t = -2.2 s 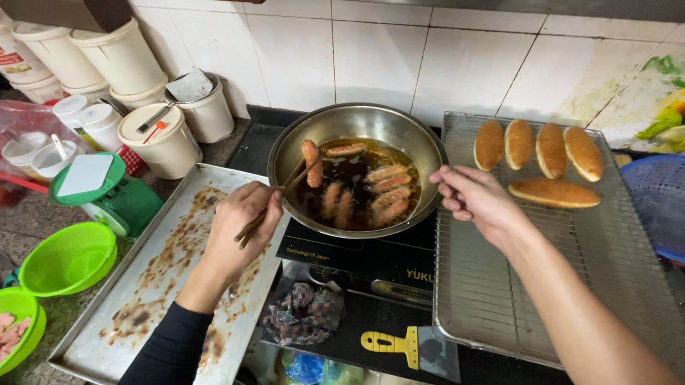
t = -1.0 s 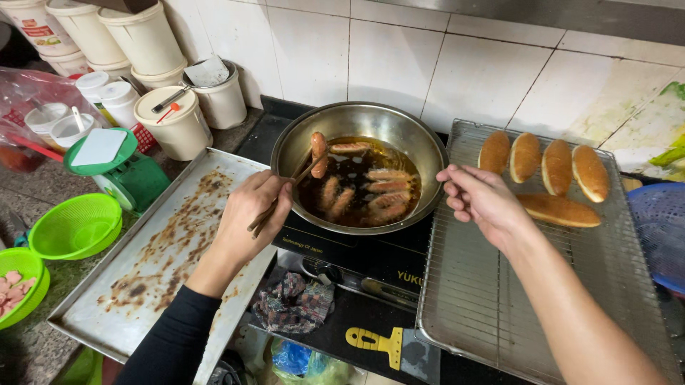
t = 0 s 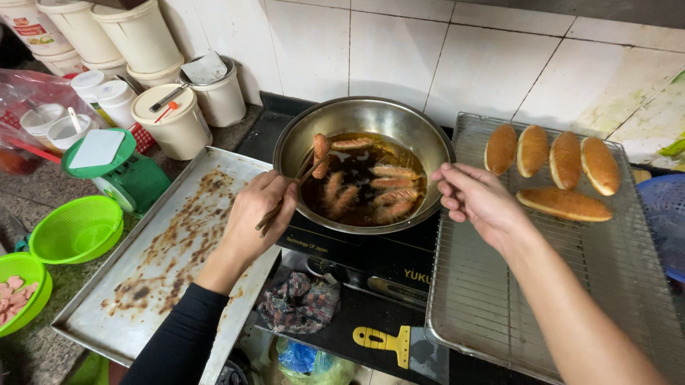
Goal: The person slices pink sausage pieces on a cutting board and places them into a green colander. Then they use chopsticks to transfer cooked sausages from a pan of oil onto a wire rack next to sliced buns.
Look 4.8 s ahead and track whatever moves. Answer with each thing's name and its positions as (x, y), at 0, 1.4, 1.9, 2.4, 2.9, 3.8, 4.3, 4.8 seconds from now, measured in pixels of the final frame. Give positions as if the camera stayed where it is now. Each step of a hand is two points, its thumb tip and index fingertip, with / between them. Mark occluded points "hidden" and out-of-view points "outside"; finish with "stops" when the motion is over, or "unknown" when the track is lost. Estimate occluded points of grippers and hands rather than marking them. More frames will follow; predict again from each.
wooden chopsticks: (287, 192) (275, 186) (276, 191) (373, 195) (557, 236) (452, 168) (358, 151) (370, 146)
fried sausage: (321, 156) (292, 151) (297, 151) (449, 181) (595, 279) (568, 237) stops
left hand: (294, 190)/(286, 193) (280, 189)/(274, 190) (279, 191)/(275, 191) (383, 182)/(383, 191) (561, 222)/(554, 237) (479, 164)/(461, 165) (369, 158)/(367, 156) (380, 149)/(376, 146)
right hand: (445, 168)/(435, 182) (451, 176)/(441, 190) (464, 182)/(451, 193) (600, 215)/(584, 220) outside (578, 201)/(562, 209) (485, 151)/(472, 163) (497, 165)/(484, 174)

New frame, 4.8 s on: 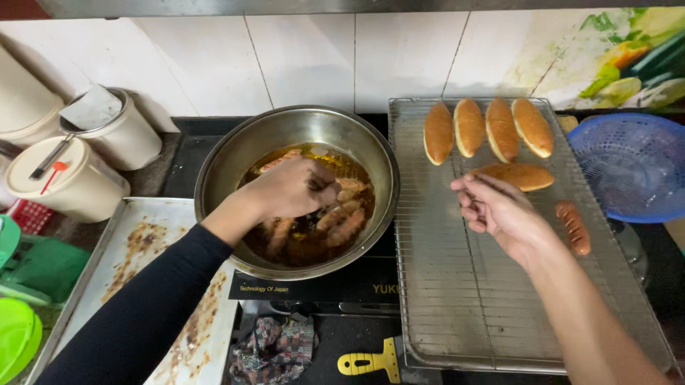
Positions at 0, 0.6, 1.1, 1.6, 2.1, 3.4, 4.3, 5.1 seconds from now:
wooden chopsticks: (324, 190) (317, 191) (211, 257) (157, 312) (162, 305) stops
fried sausage: (338, 214) (322, 218) (259, 216) (194, 238) (200, 240) (194, 249) (178, 253) (176, 247)
left hand: (337, 194)/(331, 186) (329, 190)/(320, 191) (213, 257)/(210, 254) (150, 307)/(158, 296) (156, 302)/(166, 290) (156, 300)/(166, 290) (166, 298)/(166, 302) (165, 299)/(167, 293)
right hand: (468, 179)/(456, 189) (460, 188)/(448, 198) (408, 188)/(397, 201) (355, 204)/(349, 221) (357, 200)/(352, 217) stops

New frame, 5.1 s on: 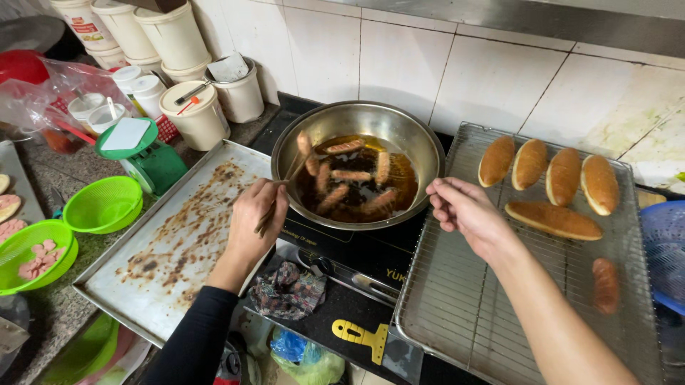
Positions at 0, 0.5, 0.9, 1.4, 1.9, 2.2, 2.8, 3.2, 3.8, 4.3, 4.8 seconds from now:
wooden chopsticks: (278, 195) (278, 193) (422, 211) (501, 239) (481, 221) (343, 157) (373, 130) (383, 124) (369, 124) (265, 153) (247, 173)
fried sausage: (308, 153) (297, 161) (488, 213) (541, 278) (557, 257) stops
fried sausage: (382, 167) (382, 167) (382, 167) (382, 167) (382, 167) (382, 167) (382, 167) (382, 167) (383, 134) (293, 118) (272, 139)
left hand: (282, 191)/(283, 189) (283, 188)/(278, 197) (432, 200)/(436, 206) (508, 226)/(503, 239) (485, 212)/(488, 219) (363, 149)/(354, 152) (382, 120)/(366, 130) (391, 119)/(381, 129) (371, 115)/(366, 121) (268, 152)/(264, 154) (250, 170)/(251, 170)
right hand: (436, 182)/(430, 196) (450, 187)/(443, 200) (624, 230)/(614, 235) outside (632, 297)/(618, 304) (544, 225)/(533, 236) (505, 185)/(494, 196) (531, 201)/(518, 210) (489, 184)/(480, 195) (420, 166)/(415, 181) (409, 174)/(405, 188)

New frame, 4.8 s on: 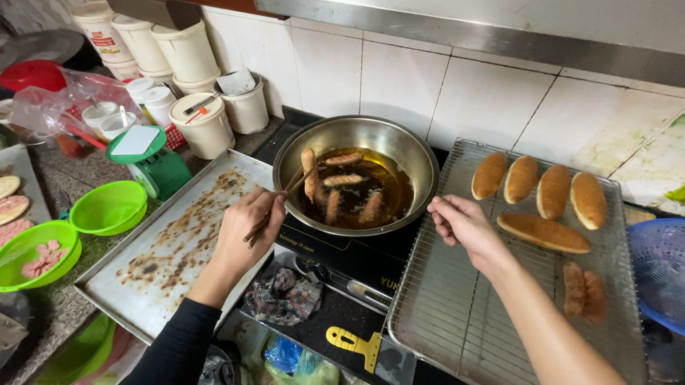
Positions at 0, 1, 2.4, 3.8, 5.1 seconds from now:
wooden chopsticks: (278, 203) (279, 207) (279, 208) (270, 207) (496, 250)
fried sausage: (309, 173) (309, 168) (307, 174) (281, 175) (528, 285)
left hand: (281, 201)/(281, 200) (285, 200)/(286, 197) (284, 203)/(286, 201) (278, 204)/(272, 206) (499, 236)/(494, 249)
right hand: (435, 201)/(432, 214) (434, 200)/(430, 212) (436, 197)/(431, 211) (437, 200)/(431, 212) outside

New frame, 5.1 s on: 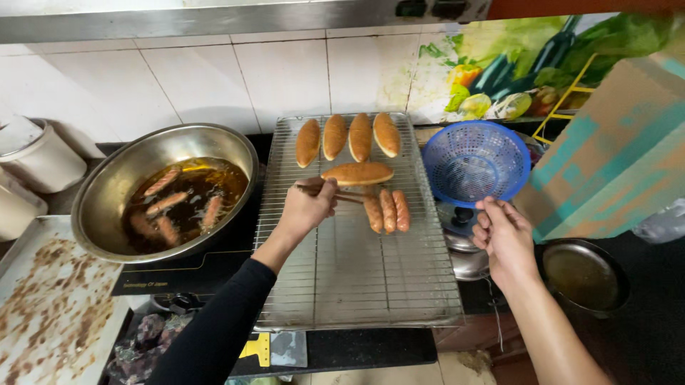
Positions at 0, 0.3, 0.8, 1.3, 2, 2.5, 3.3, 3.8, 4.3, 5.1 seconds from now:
wooden chopsticks: (337, 194) (341, 198) (237, 165) (175, 176) (189, 166) (79, 192) (28, 235) (22, 236) (24, 239) (31, 239)
fried sausage: (372, 213) (377, 204) (352, 202) stops
fried sausage: (212, 212) (212, 212) (212, 212) (212, 212) (209, 202) (113, 174) (52, 191) (47, 190) (50, 194) (54, 196)
left hand: (333, 180)/(337, 193) (336, 185)/(341, 197) (248, 150)/(260, 156) (181, 162)/(177, 173) (197, 164)/(186, 175) (80, 187)/(85, 190) (24, 227)/(32, 230) (22, 228)/(29, 227) (27, 230)/(33, 230) (33, 232)/(38, 235)
right hand: (487, 201)/(482, 206) (477, 191)/(472, 199) (403, 161)/(397, 168) (327, 161)/(323, 173) (338, 172)/(333, 182) (280, 162)/(278, 176) (239, 171)/(240, 184) (240, 171)/(242, 185) (237, 169)/(238, 184) (233, 169)/(235, 184)

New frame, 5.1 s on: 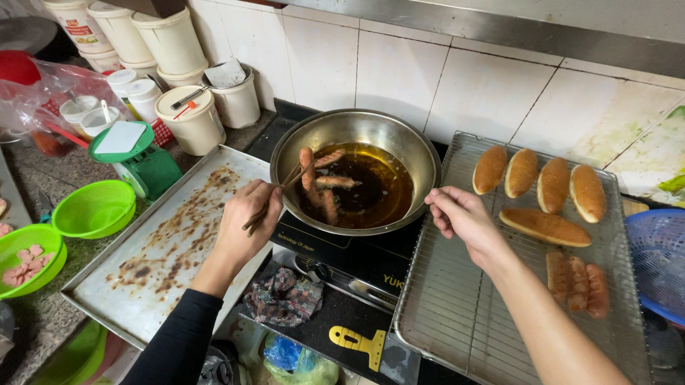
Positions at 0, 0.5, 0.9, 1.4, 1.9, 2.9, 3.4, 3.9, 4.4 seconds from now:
wooden chopsticks: (274, 197) (273, 198) (275, 193) (272, 192) (275, 194) (326, 188) (485, 236) (496, 243) (352, 151)
fried sausage: (307, 170) (300, 172) (307, 160) (290, 163) (303, 164) (375, 154) (523, 270) (534, 272) hidden
left hand: (279, 191)/(277, 194) (276, 196)/(273, 196) (278, 191)/(275, 191) (279, 196)/(275, 194) (280, 194)/(276, 195) (333, 183)/(327, 186) (493, 222)/(485, 235) (501, 231)/(495, 243) (373, 142)/(359, 156)
right hand: (434, 192)/(428, 206) (438, 192)/(432, 205) (438, 192)/(432, 205) (438, 195)/(432, 208) (438, 195)/(431, 209) (510, 198)/(502, 207) (653, 296)/(639, 301) (651, 300)/(640, 305) (543, 211)/(531, 217)

